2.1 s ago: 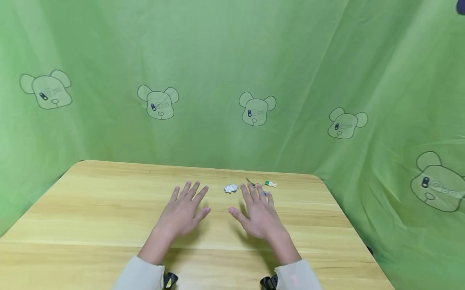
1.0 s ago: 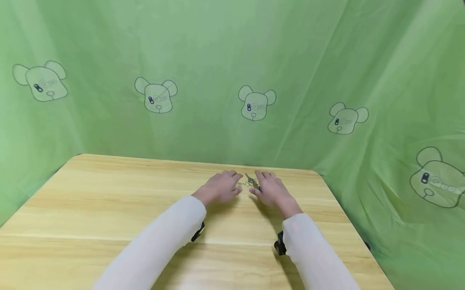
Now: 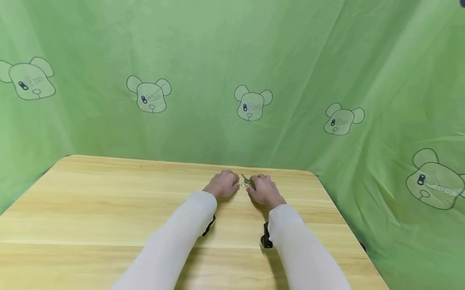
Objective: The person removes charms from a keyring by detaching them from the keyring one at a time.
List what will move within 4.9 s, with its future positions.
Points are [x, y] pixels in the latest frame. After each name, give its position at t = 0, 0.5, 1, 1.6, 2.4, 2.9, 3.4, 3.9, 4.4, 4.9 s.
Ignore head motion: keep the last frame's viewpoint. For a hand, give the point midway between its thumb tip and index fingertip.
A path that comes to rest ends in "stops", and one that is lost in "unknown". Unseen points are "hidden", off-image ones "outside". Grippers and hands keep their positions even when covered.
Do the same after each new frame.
gold keyring with white and blue charms: [246, 183] [246, 182] [247, 180] [243, 178] [233, 176] [223, 179] [214, 191] [209, 197] [204, 195] [201, 194]
green and white cartoon charm: hidden hidden hidden hidden [241, 180] [230, 184] [218, 193] [215, 198] hidden hidden
left hand: [250, 182] [256, 184] [252, 180] [249, 173] [243, 168] [230, 171] [222, 184] [221, 180] [219, 173] [220, 170]
right hand: [259, 182] [259, 184] [259, 182] [258, 174] [252, 168] [241, 169] [230, 176] [225, 179] [227, 177] [222, 178]

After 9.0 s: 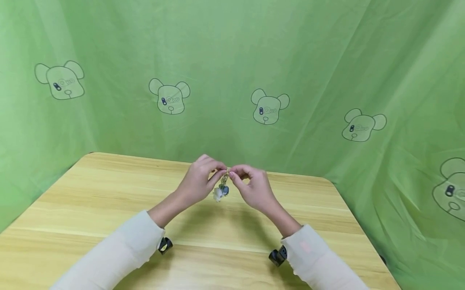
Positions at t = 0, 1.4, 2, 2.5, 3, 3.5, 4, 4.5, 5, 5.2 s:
right hand: [240, 173] [241, 176] [234, 182] [234, 175] [239, 178] [244, 174] stops

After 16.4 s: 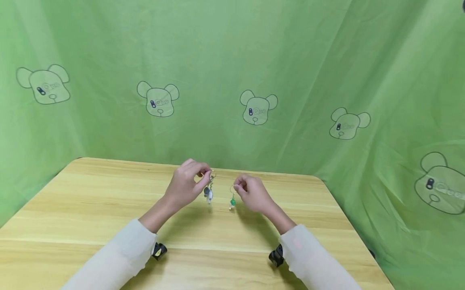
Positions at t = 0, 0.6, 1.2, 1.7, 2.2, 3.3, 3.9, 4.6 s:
gold keyring with white and blue charms: [209, 187] [209, 188] [209, 186] [209, 186] [209, 186] [208, 186] [212, 180] [212, 177]
right hand: [246, 185] [257, 189] [259, 190] [257, 184] [245, 178] [221, 180] [228, 174] [231, 166]

